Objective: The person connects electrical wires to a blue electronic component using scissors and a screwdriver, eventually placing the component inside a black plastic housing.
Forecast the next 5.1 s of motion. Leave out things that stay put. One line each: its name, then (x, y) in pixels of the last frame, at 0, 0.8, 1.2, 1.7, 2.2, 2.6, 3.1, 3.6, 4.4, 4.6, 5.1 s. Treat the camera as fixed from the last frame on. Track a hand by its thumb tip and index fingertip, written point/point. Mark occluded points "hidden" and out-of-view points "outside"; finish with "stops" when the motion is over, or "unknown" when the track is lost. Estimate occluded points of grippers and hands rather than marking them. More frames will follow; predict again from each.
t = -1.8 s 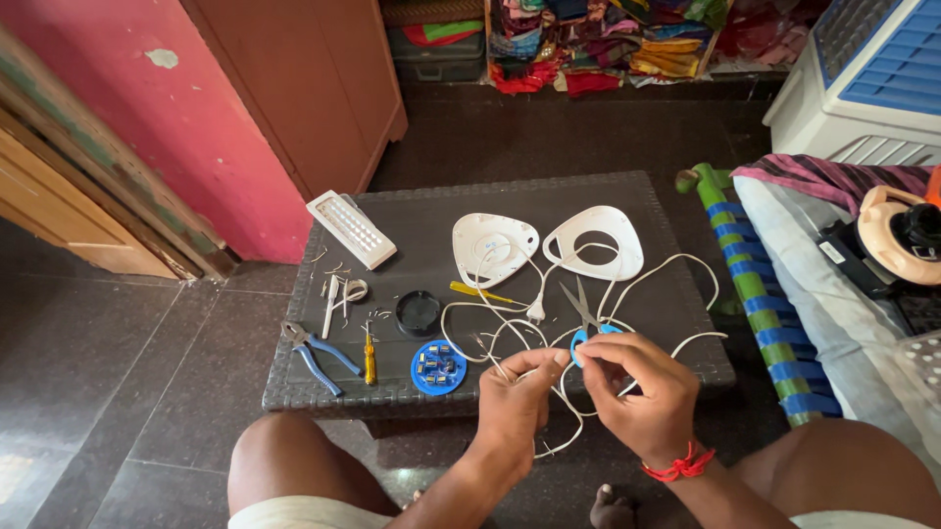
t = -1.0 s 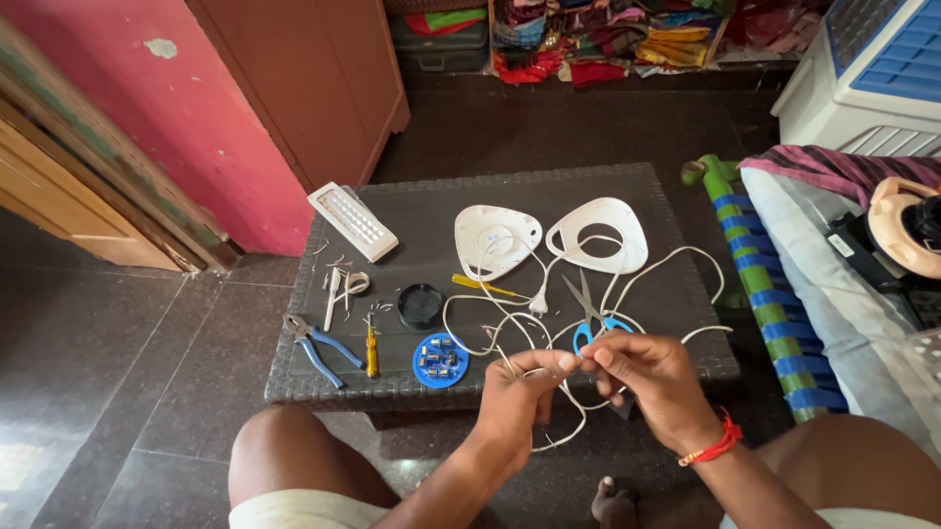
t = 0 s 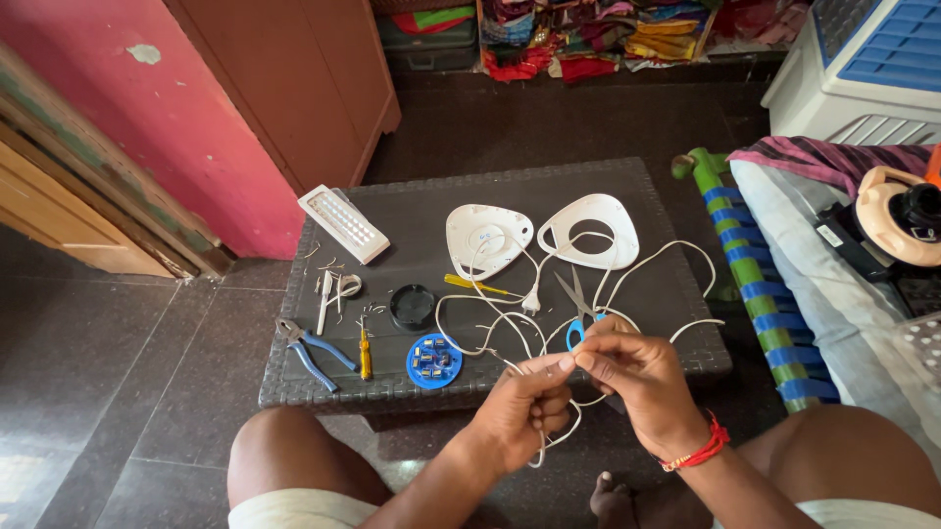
white electrical cord: (568, 388) (565, 391) (565, 394) (566, 395) (560, 386) (561, 386) (542, 389) (550, 387) (562, 381) stops
left hand: (565, 361)/(575, 372) (563, 378)/(566, 384) (564, 379)/(570, 382) (570, 380)/(574, 385) (556, 370)/(557, 372) (544, 372)/(548, 370) (528, 374)/(542, 371) (556, 411)/(554, 412) (575, 350)/(573, 344) (569, 361)/(566, 363) (568, 365)/(562, 359)
right hand: (584, 362)/(579, 355) (587, 379)/(579, 367) (586, 375)/(582, 367) (587, 374)/(585, 368) (573, 371)/(574, 364) (566, 377)/(564, 378) (564, 376)/(561, 391) (554, 376)/(554, 376) (594, 349)/(587, 346) (587, 355)/(584, 347) (580, 358)/(582, 346)

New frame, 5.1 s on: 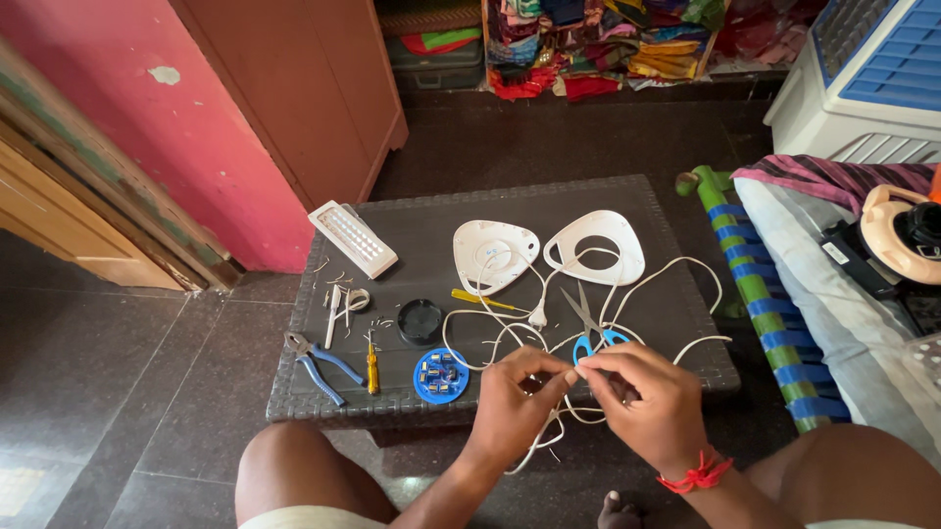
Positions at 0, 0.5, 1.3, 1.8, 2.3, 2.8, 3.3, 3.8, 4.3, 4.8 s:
white electrical cord: (566, 400) (554, 411) (556, 413) (554, 412) (553, 414) (555, 407) (558, 409) (557, 409) (556, 411) (562, 402)
left hand: (573, 377)/(567, 371) (574, 376)/(575, 381) (576, 384)/(580, 387) (572, 380)/(575, 392) (571, 385)/(573, 390) (567, 373)/(574, 377) (571, 377)/(578, 381) (572, 378)/(579, 386) (571, 384)/(573, 388) (567, 383)/(568, 387)
right hand: (585, 370)/(588, 358) (580, 379)/(572, 361) (584, 382)/(579, 383) (584, 382)/(585, 374) (583, 385)/(583, 376) (590, 379)/(588, 373) (586, 375)/(585, 363) (585, 381)/(584, 372) stops

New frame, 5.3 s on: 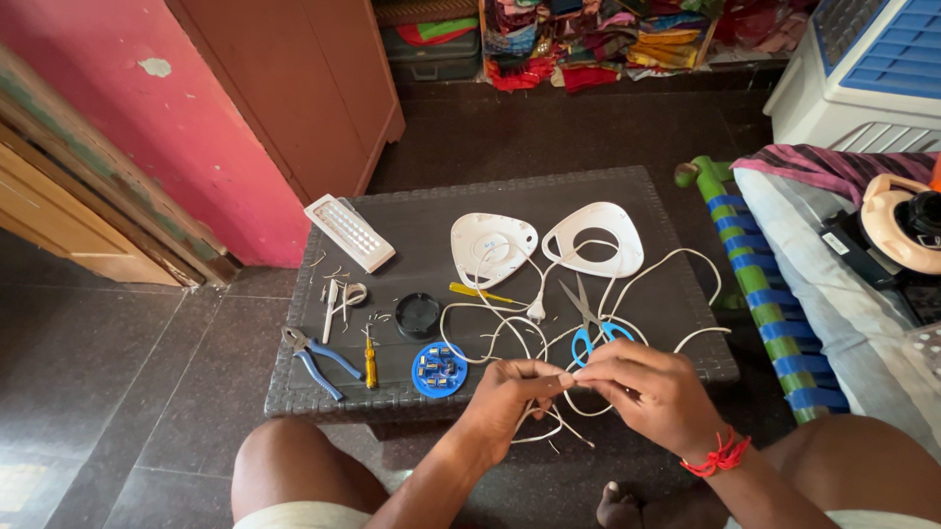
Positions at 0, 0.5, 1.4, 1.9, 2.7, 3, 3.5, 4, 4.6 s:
white electrical cord: (559, 401) (558, 401) (560, 404) (558, 405) (558, 399) (558, 398) (521, 381) (492, 376) (512, 378)
left hand: (567, 382)/(567, 387) (562, 380)/(565, 386) (569, 383)/(571, 389) (568, 383)/(568, 391) (564, 377)/(560, 373) (564, 375)/(559, 367) (503, 338)/(510, 337) (437, 332)/(448, 320) (444, 375)/(409, 353)
right hand: (586, 385)/(580, 372) (584, 386)/(580, 373) (583, 386)/(576, 365) (583, 384)/(578, 371) (577, 366)/(582, 367) (574, 366)/(583, 377) (545, 385)/(534, 382) (494, 346)/(491, 360) (499, 352)/(498, 366)

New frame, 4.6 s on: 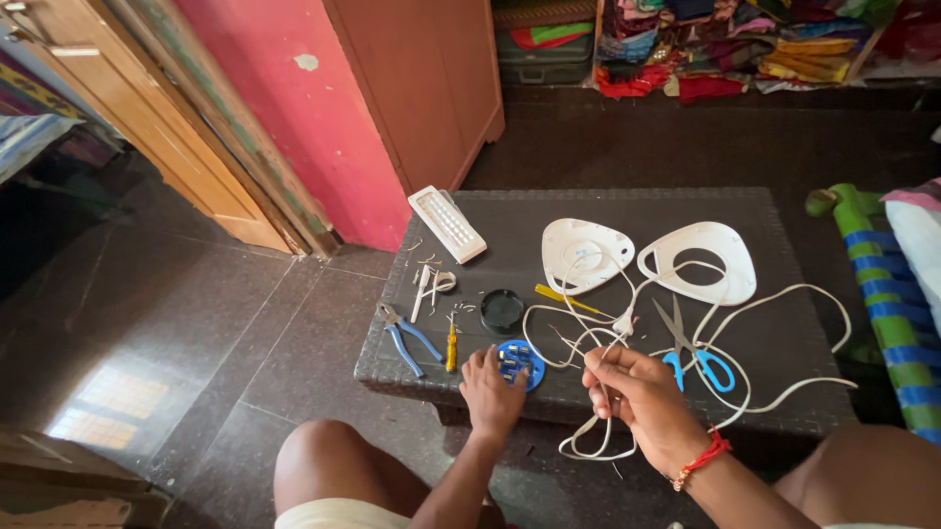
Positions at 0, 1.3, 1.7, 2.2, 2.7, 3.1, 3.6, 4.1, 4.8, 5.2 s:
white electrical cord: (604, 389) (649, 423) (656, 429) (653, 429) (653, 428) (659, 437) (662, 438) (661, 434) (654, 417) (655, 419)
round blue electronic component: (516, 364) (609, 386) (619, 389) (616, 391) (611, 389) (608, 393) (624, 401) (621, 397) (612, 384) (613, 387)
left hand: (524, 374)/(493, 347) (600, 374)/(606, 364) (613, 386)/(613, 364) (617, 391)/(611, 365) (616, 393)/(601, 367) (616, 396)/(592, 375) (636, 408)/(609, 381) (627, 399)/(606, 376) (609, 389)/(588, 363) (612, 390)/(591, 365)
right hand: (595, 361)/(591, 374) (669, 398)/(669, 393) (661, 400)/(666, 393) (661, 404)/(661, 395) (661, 408)/(656, 396) (645, 420)/(646, 414) (654, 400)/(653, 397) (659, 398)/(668, 396) (667, 402)/(651, 389) (654, 398)/(644, 380)

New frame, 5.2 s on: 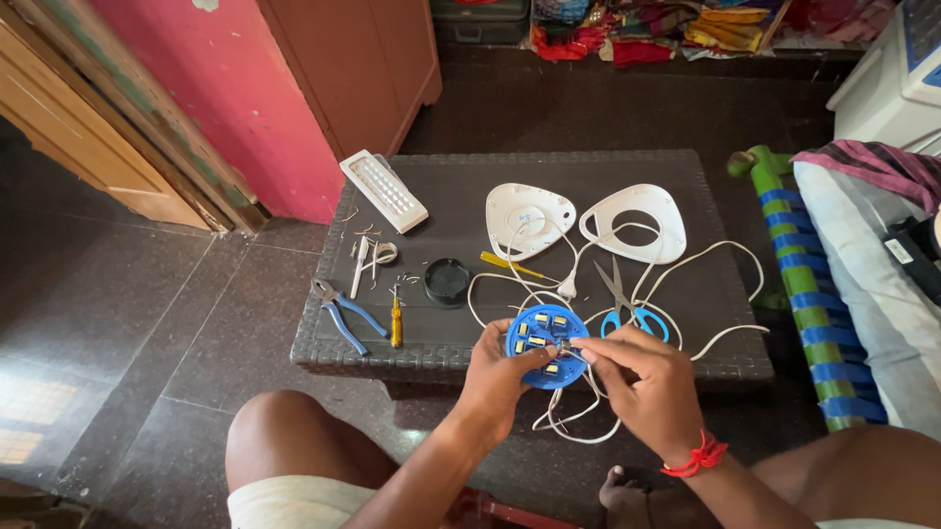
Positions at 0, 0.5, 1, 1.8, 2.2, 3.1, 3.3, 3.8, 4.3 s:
left hand: (549, 349)/(529, 326) (559, 356)/(526, 321) (554, 350)/(532, 326) (562, 358)/(538, 325) (571, 361)/(539, 324) (564, 353)/(542, 335) stops
right hand: (589, 355)/(578, 337) (588, 361)/(577, 341) (587, 362)/(578, 343) (600, 358)/(599, 360) (596, 359)/(596, 365) (584, 365)/(582, 357) (577, 368)/(576, 360) (583, 366)/(574, 354) (584, 363)/(585, 356)

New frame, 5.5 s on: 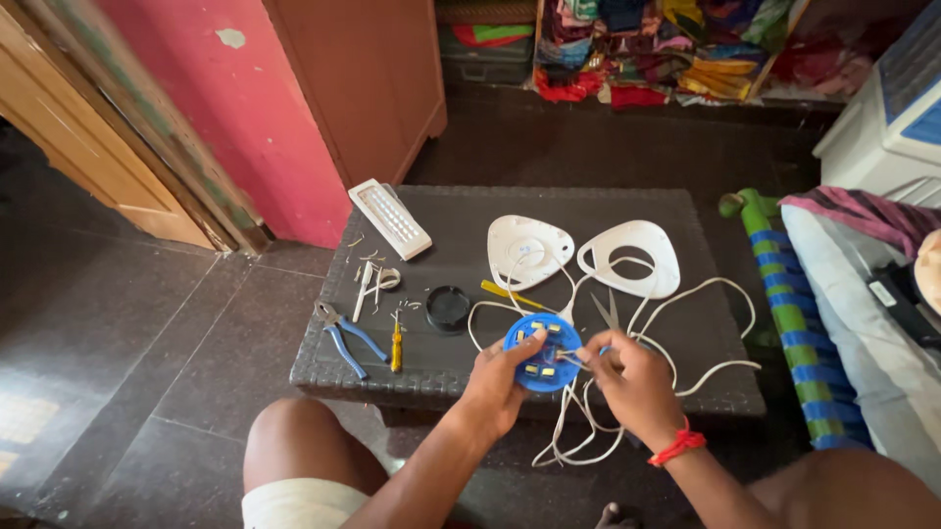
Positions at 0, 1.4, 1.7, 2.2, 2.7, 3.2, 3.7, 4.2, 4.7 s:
white electrical cord: (584, 397) (437, 366) (438, 370) (475, 383) (548, 385) (571, 378) stops
round blue electronic component: (543, 353) (383, 306) (393, 309) (484, 315) (571, 340) (621, 336) (597, 337) (580, 336) (584, 342)
round black plastic housing: (449, 302) (449, 302) (441, 278) (576, 280) (611, 311) (656, 336) (639, 337) (613, 349) (621, 343)
left hand: (538, 335)/(546, 335) (399, 318)/(390, 295) (411, 320)/(390, 298) (502, 334)/(478, 293) (578, 352)/(577, 326) (608, 347)/(616, 338) (579, 331)/(580, 325) (572, 330)/(575, 327) (576, 337)/(589, 326)
right hand: (583, 353)/(587, 357) (433, 313)/(437, 263) (429, 298)/(439, 263) (600, 249)/(580, 257) (633, 332)/(630, 338) (643, 371)/(667, 340) (612, 389)/(655, 292) (590, 399)/(621, 306) (598, 379)/(640, 298)

